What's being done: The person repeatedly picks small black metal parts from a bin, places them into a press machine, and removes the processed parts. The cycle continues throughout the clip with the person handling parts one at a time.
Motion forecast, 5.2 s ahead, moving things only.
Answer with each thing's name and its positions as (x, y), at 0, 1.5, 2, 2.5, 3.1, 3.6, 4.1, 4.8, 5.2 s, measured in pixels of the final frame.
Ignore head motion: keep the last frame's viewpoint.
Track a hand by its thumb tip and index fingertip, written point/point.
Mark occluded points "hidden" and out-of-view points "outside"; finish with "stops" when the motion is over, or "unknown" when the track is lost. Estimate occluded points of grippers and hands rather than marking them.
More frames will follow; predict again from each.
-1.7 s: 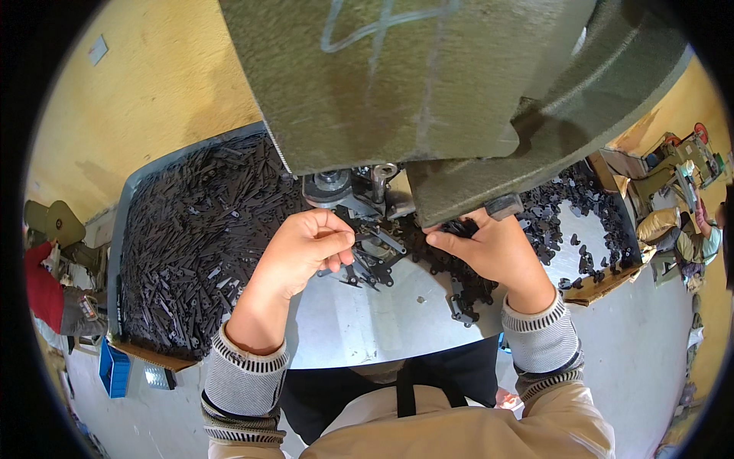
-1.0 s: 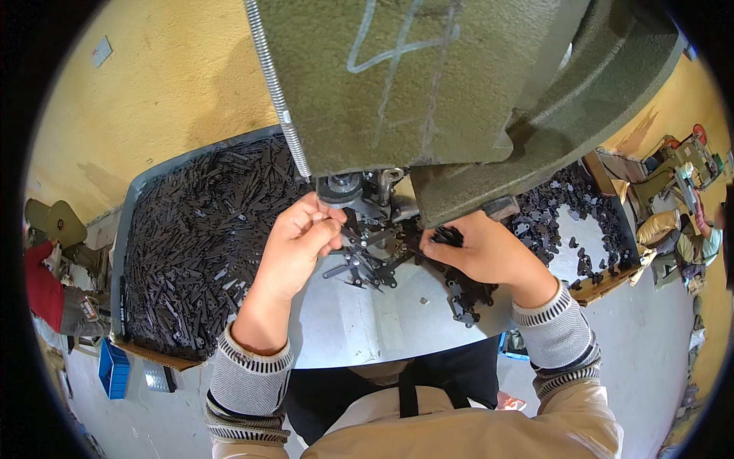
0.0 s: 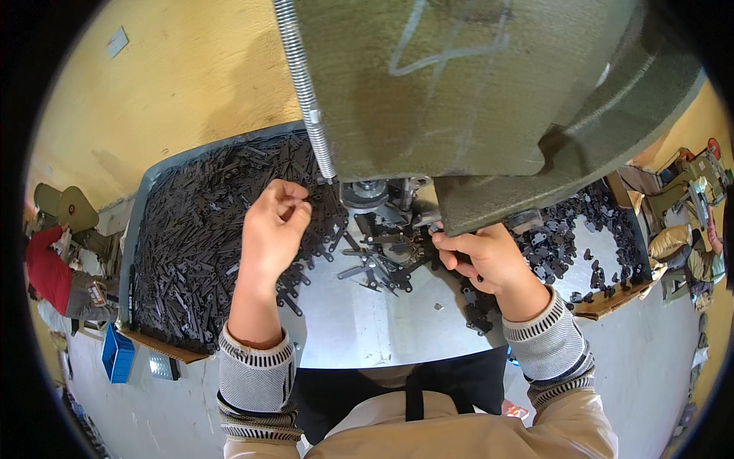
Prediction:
handful of small black metal plates: (461, 258) hidden (430, 237) (488, 323) (500, 279) (458, 241) (428, 243) (460, 257) hidden
flat black metal strip: hidden (395, 235) (386, 241) (391, 237) (388, 235) (362, 226) (356, 228) hidden hidden
left hand: (308, 205)/(305, 196) (385, 227)/(377, 234) (373, 236)/(370, 238) (372, 236)/(372, 236) (368, 222)/(364, 225) (336, 213)/(342, 210) (331, 210)/(335, 204) (315, 254)/(322, 239) (314, 246)/(313, 237)
right hand: (440, 234)/(440, 244) (425, 241)/(425, 248) (412, 243)/(412, 241) (475, 332)/(482, 308) (478, 288)/(481, 279) (439, 244)/(441, 233) (407, 246)/(410, 230) (437, 232)/(428, 237) (428, 235)/(427, 239)

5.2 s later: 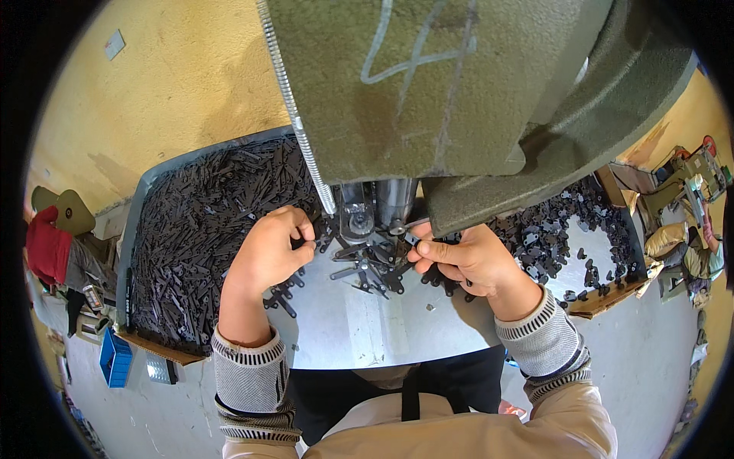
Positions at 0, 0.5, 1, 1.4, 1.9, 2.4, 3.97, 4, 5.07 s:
handful of small black metal plates: hidden hidden hidden hidden (422, 241) (452, 274) (446, 252) (446, 252) hidden
bunch of riveted black metal links: (373, 270) (373, 270) (358, 317) stops
flat black metal strip: (300, 243) (359, 231) (367, 253) (386, 235) (376, 243) (376, 241) hidden hidden hidden
left hand: (307, 249)/(307, 239) (345, 230)/(345, 226) (364, 259)/(367, 253) (376, 239)/(381, 242) (366, 243)/(365, 242) (365, 242)/(362, 244) (317, 219)/(325, 207) (318, 218)/(325, 206) (337, 211)/(337, 212)
right hand: (419, 237)/(418, 241) (416, 239)/(416, 249) (427, 226)/(428, 245) (418, 243)/(418, 250) (401, 248)/(409, 251) (439, 280)/(437, 272) (427, 229)/(421, 238) (427, 228)/(421, 238) (418, 238)/(420, 244)

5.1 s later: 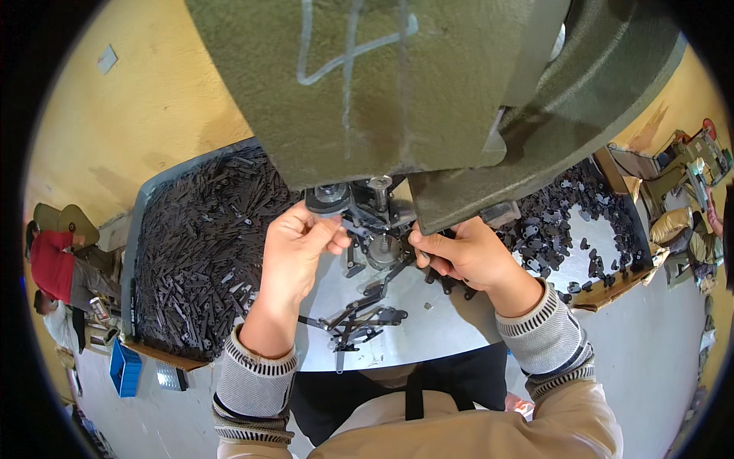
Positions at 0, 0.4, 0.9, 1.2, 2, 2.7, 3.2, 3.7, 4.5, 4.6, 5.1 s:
handful of small black metal plates: hidden hidden (419, 240) (460, 273) (453, 265) (446, 258) (452, 258) (452, 251) (453, 240) (449, 243) (441, 247)
flat black metal strip: (356, 229) (372, 234) (372, 240) (373, 239) (336, 232) hidden hidden hidden hidden hidden hidden
flat black metal strip: hidden hidden hidden hidden hidden hidden hidden (343, 234) (374, 233) (373, 235) (372, 241)
left hand: (331, 212)/(331, 213) (355, 226)/(350, 230) (358, 235)/(355, 237) (359, 234)/(357, 236) (318, 216)/(320, 209) (290, 215)/(286, 205) (305, 220)/(301, 216) (327, 218)/(326, 211) (356, 235)/(352, 233) (360, 239)/(354, 235) (359, 240)/(358, 240)
right hand: (412, 236)/(415, 242) (410, 238)/(415, 248) (404, 252)/(412, 253) (452, 279)/(445, 270) (392, 231)/(398, 214) (423, 223)/(413, 248) (428, 240)/(421, 244) (422, 239)/(428, 246) (420, 240)/(422, 229) (415, 246)/(418, 235) (421, 254)/(420, 243)

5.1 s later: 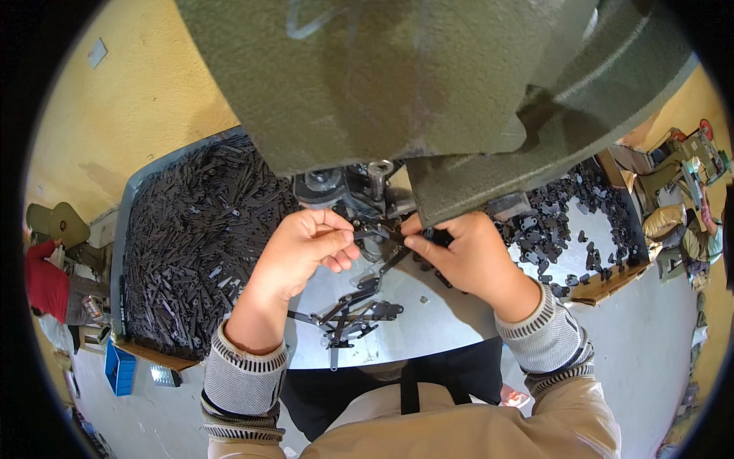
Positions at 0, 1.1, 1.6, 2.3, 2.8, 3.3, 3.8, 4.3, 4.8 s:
handful of small black metal plates: (438, 238) (453, 234) (450, 240) (445, 249) hidden hidden hidden hidden hidden
flat black metal strip: (366, 232) (333, 225) (330, 222) hidden hidden hidden hidden hidden hidden
flat black metal strip: hidden hidden hidden hidden hidden hidden (305, 219) (369, 223) (366, 232)
left hand: (352, 230)/(350, 231) (309, 205)/(313, 202) (311, 207)/(315, 203) (298, 210)/(297, 205) (293, 224)/(280, 222) (280, 221)/(269, 215) (301, 221)/(309, 198) (360, 221)/(354, 229) (351, 231)/(352, 231)
right hand: (417, 245)/(415, 233) (429, 249)/(428, 241) (382, 214)/(397, 201) (418, 220)/(414, 235) (432, 217)/(433, 223) (423, 223)/(421, 222) (419, 227)/(411, 225) (405, 231)/(409, 241) (388, 234)/(396, 236)

